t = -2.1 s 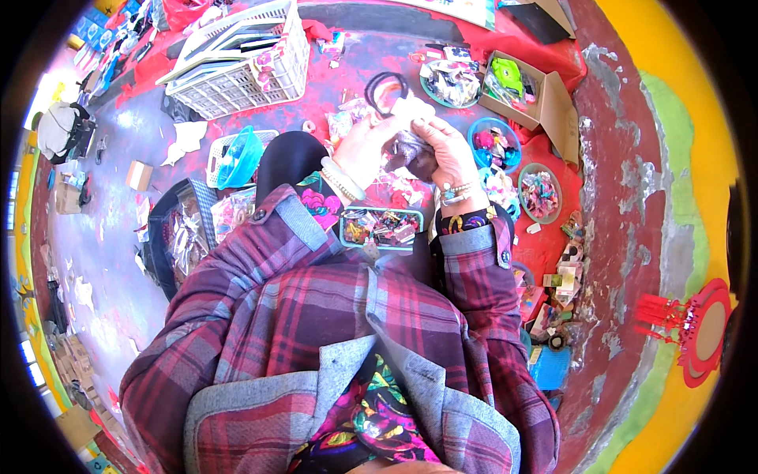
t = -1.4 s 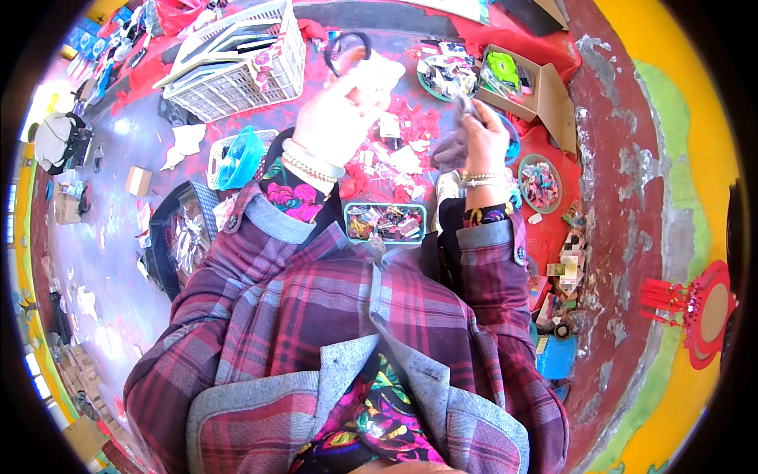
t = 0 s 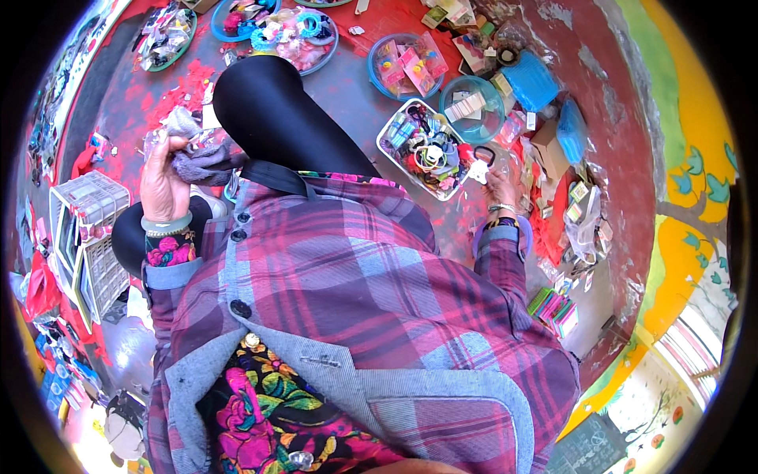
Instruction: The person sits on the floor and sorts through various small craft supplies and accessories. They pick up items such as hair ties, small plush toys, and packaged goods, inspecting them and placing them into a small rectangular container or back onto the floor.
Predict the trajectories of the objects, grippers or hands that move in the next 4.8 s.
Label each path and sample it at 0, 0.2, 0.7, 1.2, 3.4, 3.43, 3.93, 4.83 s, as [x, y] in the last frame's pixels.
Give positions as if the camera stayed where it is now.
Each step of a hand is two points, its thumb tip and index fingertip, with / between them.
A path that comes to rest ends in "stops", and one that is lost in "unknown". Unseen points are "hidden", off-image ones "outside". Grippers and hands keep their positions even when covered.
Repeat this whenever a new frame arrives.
purple-grey cloth: [199, 159] [196, 167] [193, 180] [192, 182] [87, 229] [90, 232] [117, 207] hidden
black hair ties with white tag: [481, 164] [475, 165] [469, 169] [456, 171] hidden hidden hidden hidden
white display card: hidden hidden hidden hidden [109, 131] [97, 138] [54, 224] [52, 217]
hair clip with pale green bead: hidden hidden hidden hidden [168, 87] [158, 88] [142, 104] [104, 152]
left hand: [159, 143]/[175, 141] [153, 151]/[167, 149] [147, 162]/[162, 161] [150, 164]/[161, 161] [77, 233]/[87, 215] [79, 230]/[88, 215] [81, 201]/[92, 173] [93, 184]/[103, 166]
right hand: [488, 169]/[489, 167] [481, 174]/[482, 168] [467, 181]/[468, 172] [459, 180]/[462, 175] [157, 87]/[162, 91] [148, 87]/[151, 92] [105, 141]/[86, 155] [95, 147]/[100, 146]

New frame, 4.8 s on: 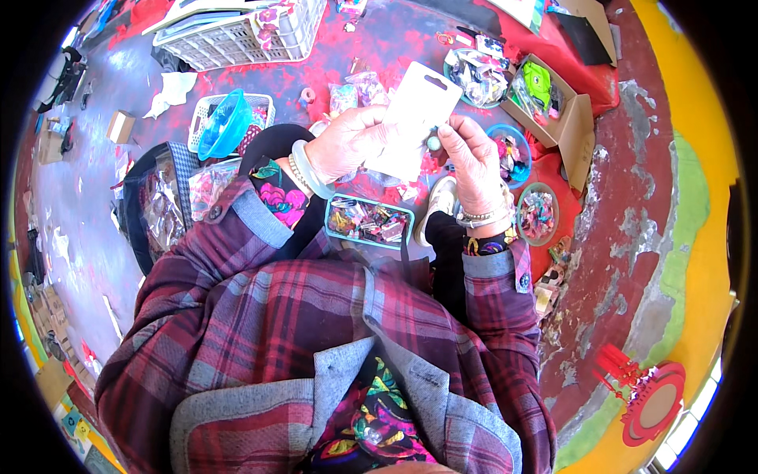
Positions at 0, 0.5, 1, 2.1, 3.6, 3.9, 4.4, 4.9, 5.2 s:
purple-grey cloth: hidden hidden hidden hidden [366, 160] [367, 213] [343, 200] [349, 202] hidden
white display card: [412, 121] [404, 136] [391, 136] [404, 127] [246, 80] stops
hair clip with pale green bead: [434, 141] [429, 149] [409, 153] [419, 146] hidden [401, 181] [398, 162] [408, 178] [396, 197]
left hand: [397, 125]/[412, 132] [396, 132]/[414, 128] [394, 142]/[401, 135] [393, 151]/[402, 149] [386, 148]/[388, 145] [384, 186]/[384, 205] [374, 154]/[373, 175] [379, 155]/[378, 171] [391, 185]/[386, 191]
right hand: [444, 130]/[437, 127] [437, 137]/[426, 133] [411, 151]/[413, 153] [420, 142]/[417, 143] [425, 141]/[421, 144] [416, 175]/[413, 179] [415, 154]/[401, 158] [421, 186]/[422, 175] [406, 203]/[407, 200]

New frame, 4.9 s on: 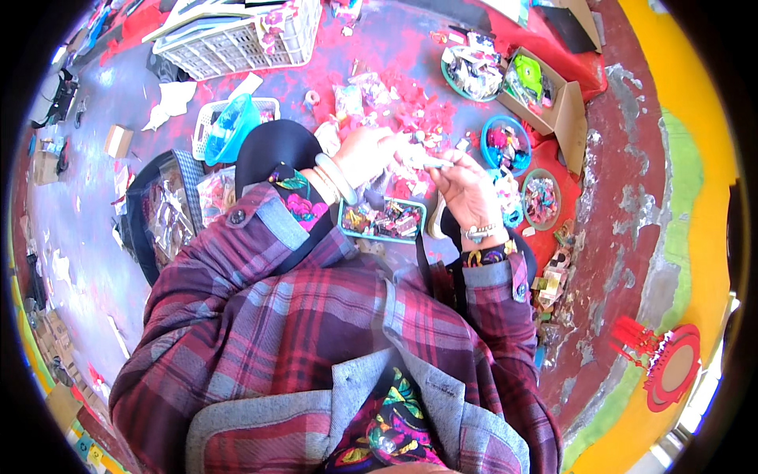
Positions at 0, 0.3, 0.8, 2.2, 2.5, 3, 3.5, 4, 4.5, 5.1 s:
purple-grey cloth: [377, 190] hidden hidden [387, 116] [381, 114] [385, 119] [378, 117] [373, 120] [376, 120] [372, 106]
hair clip with pale green bead: [434, 162] [422, 181] [425, 229] hidden hidden hidden hidden hidden hidden hidden
small dark hair accessory: hidden hidden hidden hidden [418, 131] [510, 153] hidden hidden hidden hidden
pink hair clip: hidden hidden hidden hidden hidden hidden hidden [429, 87] [468, 53] [458, 49]
left hand: [404, 142]/[403, 158] [419, 169]/[411, 176] [401, 238]/[393, 238] [350, 108]/[369, 119] [350, 106]/[367, 121] [352, 113]/[372, 125] [346, 115]/[366, 124] [334, 112]/[353, 124] [339, 109]/[356, 124] [341, 96]/[355, 112]
right hand: [446, 168]/[447, 158] [432, 187]/[433, 184] [423, 237]/[421, 224] [409, 143]/[418, 137] [423, 130]/[422, 134] [513, 142]/[513, 153] [416, 133]/[419, 122] [422, 116]/[422, 117] [463, 79]/[474, 82] [467, 73]/[472, 68]

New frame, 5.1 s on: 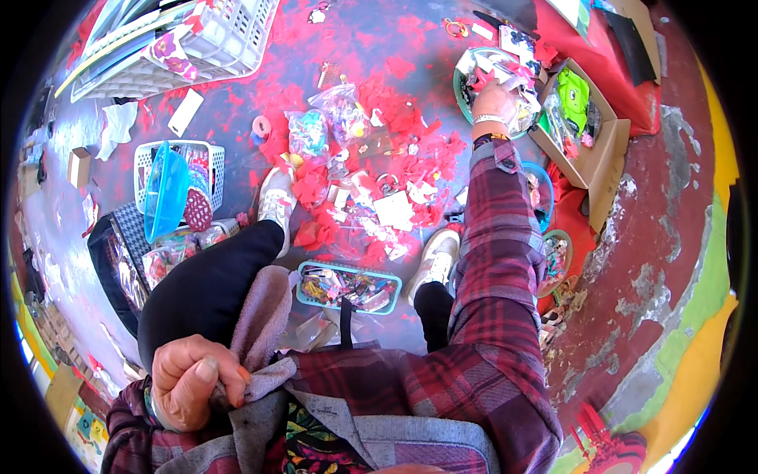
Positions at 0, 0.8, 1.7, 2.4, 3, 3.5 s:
purple-grey cloth: [263, 332] [226, 334] [210, 372] [229, 398] [193, 445] outside
pink hair clip: [483, 81] [451, 96] [451, 96] hidden hidden hidden
clear plastic bag of pink accessories: [341, 111] [327, 109] [321, 142] [170, 305] outside outside
left hand: [201, 358]/[232, 375] [189, 366]/[223, 384] [188, 377]/[217, 396] [198, 370]/[227, 371] [158, 445]/[163, 437] outside
right hand: [490, 90]/[498, 84] [361, 121]/[375, 100] [375, 149]/[359, 117] [304, 175]/[278, 148] outside [326, 418]/[309, 398]

